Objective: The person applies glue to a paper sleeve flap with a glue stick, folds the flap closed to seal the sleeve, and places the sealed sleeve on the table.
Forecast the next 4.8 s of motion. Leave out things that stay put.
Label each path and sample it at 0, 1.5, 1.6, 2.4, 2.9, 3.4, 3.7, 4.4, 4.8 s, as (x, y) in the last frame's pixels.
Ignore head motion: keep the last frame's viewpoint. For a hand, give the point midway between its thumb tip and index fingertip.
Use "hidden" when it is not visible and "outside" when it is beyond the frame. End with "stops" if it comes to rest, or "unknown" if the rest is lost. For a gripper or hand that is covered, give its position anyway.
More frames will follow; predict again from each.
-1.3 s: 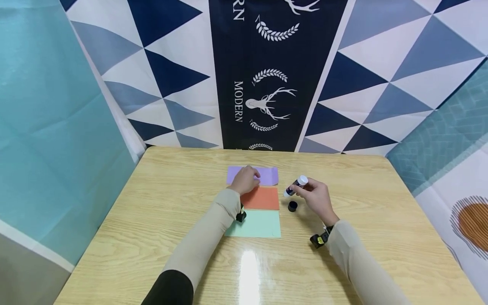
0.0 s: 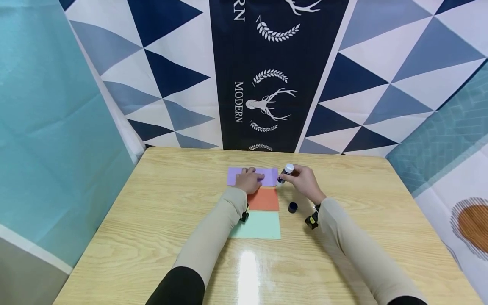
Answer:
glue stick: (285, 175) (273, 163) (273, 163) (272, 171) (273, 177) (272, 172) (273, 165) (272, 176) (274, 178)
right hand: (290, 175) (277, 166) (277, 167) (278, 175) (278, 182) (278, 175) (278, 168) (278, 180) (279, 182)

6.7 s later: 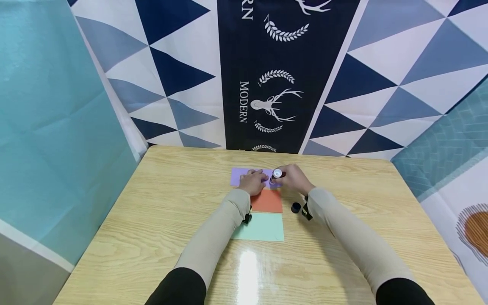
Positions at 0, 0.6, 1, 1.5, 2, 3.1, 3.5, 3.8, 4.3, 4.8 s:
glue stick: (276, 176) (282, 175) (288, 175) (290, 177) (293, 179) stops
left hand: (275, 181) (274, 184) (272, 182) (274, 180) (282, 178) (287, 179) (290, 180) (289, 181) (286, 180) (281, 180)
right hand: (281, 180) (288, 177) (292, 177) (294, 179) (298, 180) stops

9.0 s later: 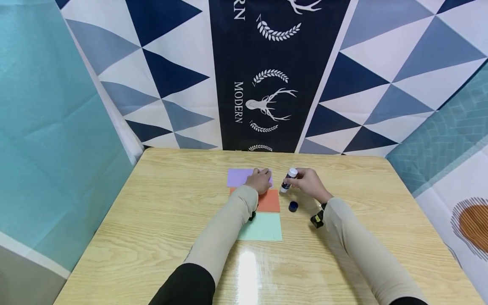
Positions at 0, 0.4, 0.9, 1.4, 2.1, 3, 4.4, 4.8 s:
glue stick: (289, 180) (289, 180) (291, 180) (293, 181) (293, 184) (290, 191) (284, 203) (282, 203)
left hand: (280, 177) (279, 182) (277, 185) (275, 186) (277, 182) (279, 190) (288, 210) (286, 209)
right hand: (294, 180) (294, 180) (296, 180) (297, 182) (297, 184) (294, 192) (290, 203) (298, 197)

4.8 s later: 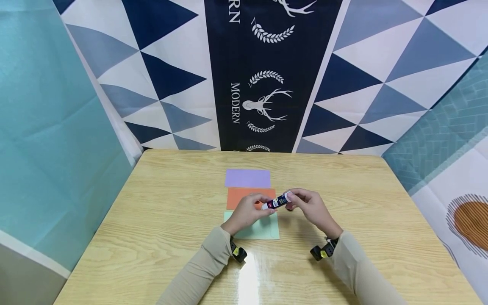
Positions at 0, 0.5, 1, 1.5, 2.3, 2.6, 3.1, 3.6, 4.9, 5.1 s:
left hand: (282, 207) (279, 205) (279, 203) (283, 197) (285, 195) (282, 194) (282, 195) (280, 192) stops
right hand: (294, 195) (296, 199) (294, 209) (291, 207) stops

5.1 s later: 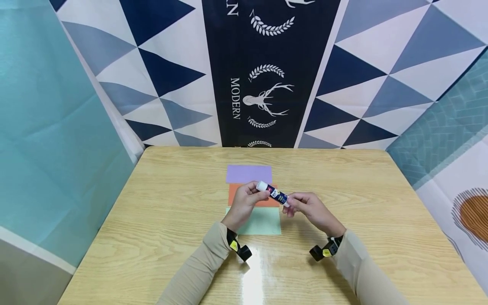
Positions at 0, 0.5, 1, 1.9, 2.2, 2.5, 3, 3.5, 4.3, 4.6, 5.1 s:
right hand: (292, 203) (291, 200) (291, 203) (290, 204) (289, 202) (288, 200) (286, 198) (281, 197) (282, 198) stops

